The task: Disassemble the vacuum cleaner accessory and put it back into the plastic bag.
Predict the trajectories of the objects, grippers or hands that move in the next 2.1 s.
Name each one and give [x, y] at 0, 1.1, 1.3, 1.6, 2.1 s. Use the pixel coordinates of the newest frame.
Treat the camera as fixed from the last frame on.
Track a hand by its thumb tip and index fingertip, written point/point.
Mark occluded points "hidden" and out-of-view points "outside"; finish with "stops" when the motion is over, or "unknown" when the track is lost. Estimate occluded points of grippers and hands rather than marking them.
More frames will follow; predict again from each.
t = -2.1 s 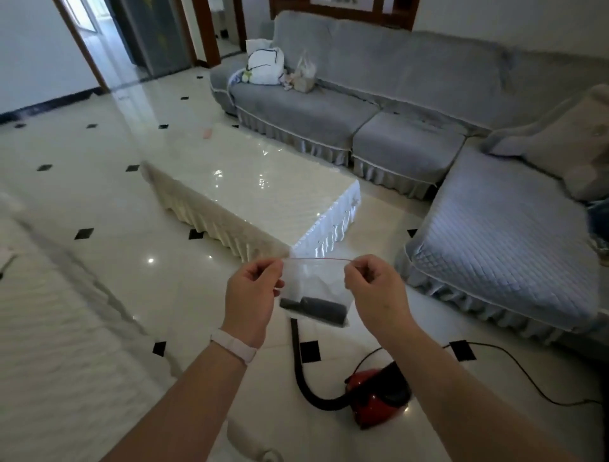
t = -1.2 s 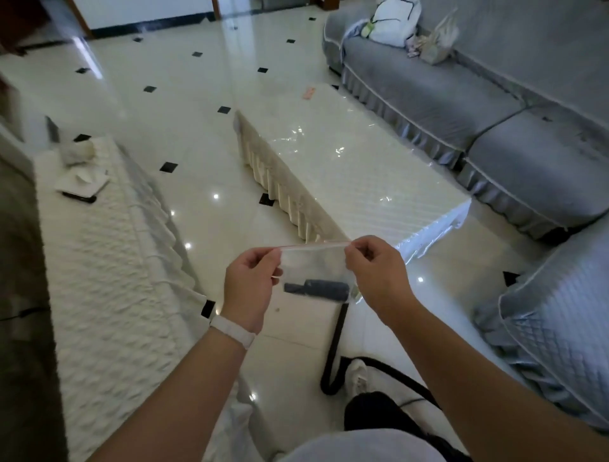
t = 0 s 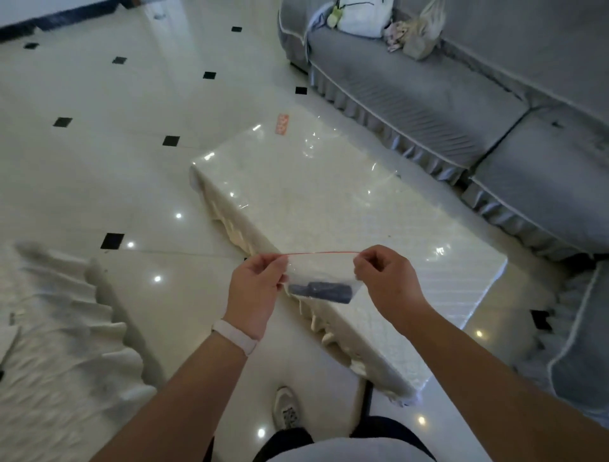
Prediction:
clear zip bag with black vacuum attachment: [322, 277] [418, 181] [428, 188] [418, 208] [400, 257]
left hand: [283, 261]/[287, 261] [396, 165]/[397, 168] [409, 171]/[412, 172] [404, 194]/[405, 195] [392, 242]/[393, 242]
right hand: [358, 258]/[355, 267] [446, 184]/[442, 189] [456, 193]/[452, 196] [440, 220]/[434, 220] [414, 273]/[409, 272]

